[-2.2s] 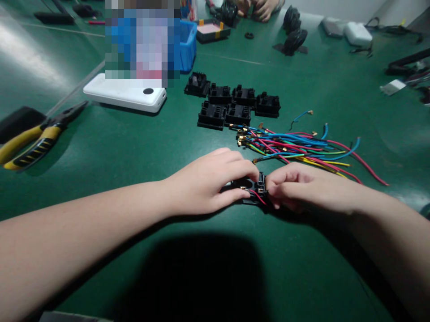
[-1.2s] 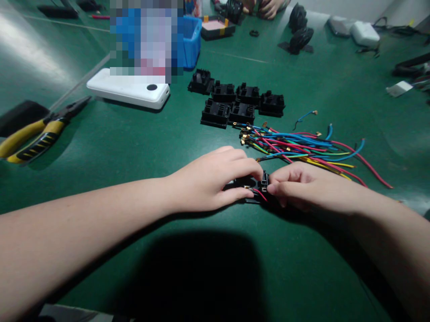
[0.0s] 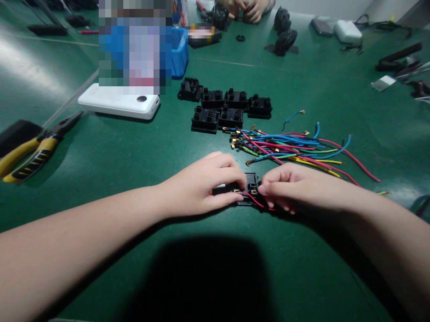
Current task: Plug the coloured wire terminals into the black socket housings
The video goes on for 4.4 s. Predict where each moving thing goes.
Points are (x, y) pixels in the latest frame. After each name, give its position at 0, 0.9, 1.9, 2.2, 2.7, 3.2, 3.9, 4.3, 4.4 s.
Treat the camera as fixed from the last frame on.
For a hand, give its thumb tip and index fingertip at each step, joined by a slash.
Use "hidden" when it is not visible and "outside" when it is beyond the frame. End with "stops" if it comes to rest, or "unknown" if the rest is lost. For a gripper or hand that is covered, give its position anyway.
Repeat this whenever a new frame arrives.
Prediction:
black socket housing with red wire: (244, 191) (264, 191) (270, 195) (262, 190) (260, 189) (270, 213) stops
yellow-green wire: hidden hidden (316, 203) (329, 216) stops
blue wire with brass terminal: (274, 157) (274, 157) (274, 157) (274, 154) (268, 157) (249, 175) (250, 166) (263, 174) (265, 174)
left hand: (242, 198)/(244, 192) (240, 198)/(252, 187) (241, 201)/(259, 190) (243, 205)/(253, 178) (243, 204)/(250, 181) (239, 181)/(229, 178) (231, 161)/(230, 162) (233, 171)/(240, 173) (234, 175)/(242, 174)
right hand: (257, 199)/(270, 209) (266, 198)/(283, 208) (263, 194)/(275, 200) (276, 161)/(274, 170) (273, 157)/(268, 159) (264, 183)/(254, 180) (280, 174)/(276, 175) (320, 160)/(308, 165) (321, 155)/(306, 158)

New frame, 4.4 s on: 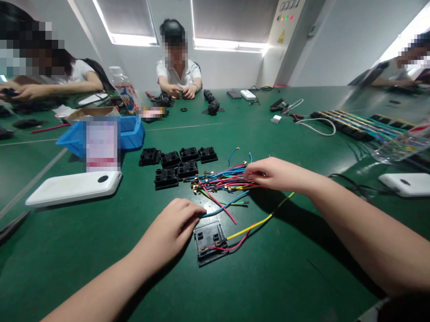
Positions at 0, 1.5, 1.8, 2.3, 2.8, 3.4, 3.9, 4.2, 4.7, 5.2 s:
bundle of coloured wires: (232, 180) (225, 182) (219, 177) (219, 175) (220, 177) (221, 184) stops
blue wire with brass terminal: (225, 207) (227, 217) (224, 216) stops
left hand: (199, 218)/(206, 214) (201, 215)/(203, 214) (186, 180)/(189, 204) (207, 184)/(202, 178) (205, 182)/(203, 177) (198, 177)/(196, 183) (186, 177)/(189, 193) (180, 176)/(180, 197) (203, 197)/(207, 196) (203, 196)/(204, 197)
right hand: (252, 180)/(246, 184) (225, 187)/(223, 183) (221, 185)/(214, 180) (220, 185)/(211, 179) (218, 184)/(210, 183) (216, 174)/(210, 178) (216, 179)/(212, 172) (221, 193)/(215, 186) (224, 183)/(220, 183) (217, 199)/(219, 198)

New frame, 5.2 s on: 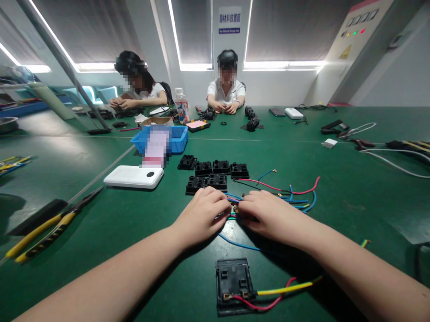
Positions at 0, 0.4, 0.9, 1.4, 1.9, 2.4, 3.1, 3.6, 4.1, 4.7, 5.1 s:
bundle of coloured wires: (250, 209) (250, 211) (253, 213) (252, 216) (253, 219) (254, 222) (254, 221) (259, 221) stops
short thin blue wire: (266, 174) (266, 174) (266, 174) (266, 174) (266, 174) (266, 174) (266, 174) hidden hidden (256, 191) (252, 193)
left hand: (228, 214)/(229, 215) (233, 220)/(229, 220) (232, 217)/(235, 205) (232, 217)/(234, 201) (230, 217)/(236, 210) (226, 220)/(232, 217) (225, 214)/(232, 210) (240, 234)/(240, 204) (238, 227)/(239, 206) stops
right hand: (243, 222)/(245, 221) (257, 219)/(262, 219) (254, 200)/(257, 204) (246, 210)/(248, 214) (255, 205)/(252, 211) (253, 212)/(252, 214) (258, 191)/(252, 197) (270, 182)/(263, 183) (267, 185)/(265, 187) (264, 181)/(265, 181) (261, 186)/(269, 186)

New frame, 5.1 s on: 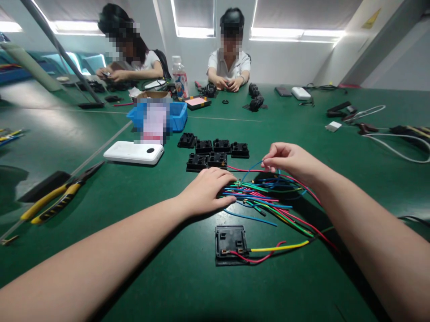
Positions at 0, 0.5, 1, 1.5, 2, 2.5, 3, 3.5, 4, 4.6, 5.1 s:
short thin blue wire: (252, 168) (255, 175) (241, 172) (241, 172) hidden hidden hidden hidden hidden hidden hidden
left hand: (236, 200)/(239, 183) (236, 198)/(247, 187) (236, 197)/(236, 177) (236, 194)/(236, 179) (233, 187)/(229, 185) (233, 186)/(234, 172) (233, 187)/(231, 186) (234, 193)/(238, 189) (234, 194)/(238, 190) (235, 192)/(238, 187) (224, 192)/(228, 186)
right hand: (261, 163)/(269, 163) (273, 182)/(270, 182) (267, 183)/(267, 183) (275, 174)/(270, 176) (273, 174)/(280, 179) (274, 166)/(280, 171) (270, 159)/(272, 170) (255, 175)/(244, 170) (273, 166)/(261, 168) (284, 200)/(278, 200) (285, 193)/(280, 196)

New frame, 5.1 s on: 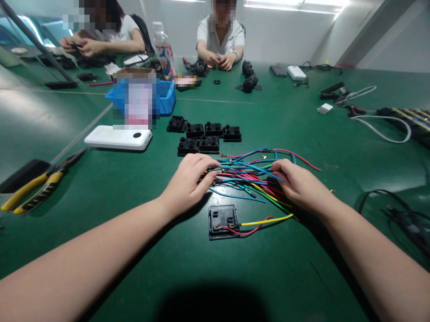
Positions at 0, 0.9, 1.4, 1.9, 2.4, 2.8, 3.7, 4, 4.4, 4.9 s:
left hand: (216, 175)/(220, 170) (215, 178)/(219, 174) (215, 179)/(224, 175) (212, 183)/(226, 186) (218, 186)/(226, 180) (218, 185)/(224, 183) (219, 188)/(225, 187) (216, 183)/(223, 183) (216, 185)/(218, 187) (216, 186)/(218, 188)
right hand: (274, 175)/(269, 177) (273, 181)/(279, 188) (274, 180)/(288, 193) (266, 188)/(287, 194) (273, 182)/(286, 187) (269, 185)/(272, 184) (271, 200)/(252, 185) (274, 196)/(253, 182) (267, 185)/(256, 178) (263, 184)/(255, 175)

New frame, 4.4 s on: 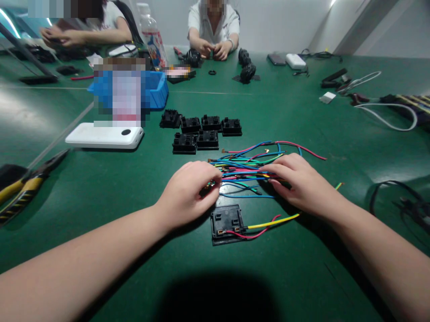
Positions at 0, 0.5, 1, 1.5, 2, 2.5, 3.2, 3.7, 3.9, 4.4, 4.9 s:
blue wire with brass terminal: (245, 197) (245, 197) (242, 196) (248, 190) (250, 190) (249, 191) (253, 190) (258, 191) (254, 191) (259, 188) (266, 202)
left hand: (217, 183)/(220, 186) (217, 185)/(220, 187) (220, 187)/(220, 188) (222, 187)/(221, 188) (217, 184)/(220, 185) (209, 184)/(219, 180) (211, 182)/(217, 181) (222, 192)/(225, 190) (234, 224)/(232, 203) (239, 237)/(238, 216) (240, 243)/(238, 216)
right hand: (273, 180)/(260, 173) (268, 180)/(259, 170) (255, 198)/(247, 189) (268, 189)/(265, 190) (274, 189)/(268, 188) (263, 194)/(262, 191) (275, 187)/(270, 188) (266, 192)/(260, 190) (259, 191)/(252, 188) (266, 192)/(263, 194) (269, 202)/(269, 205)

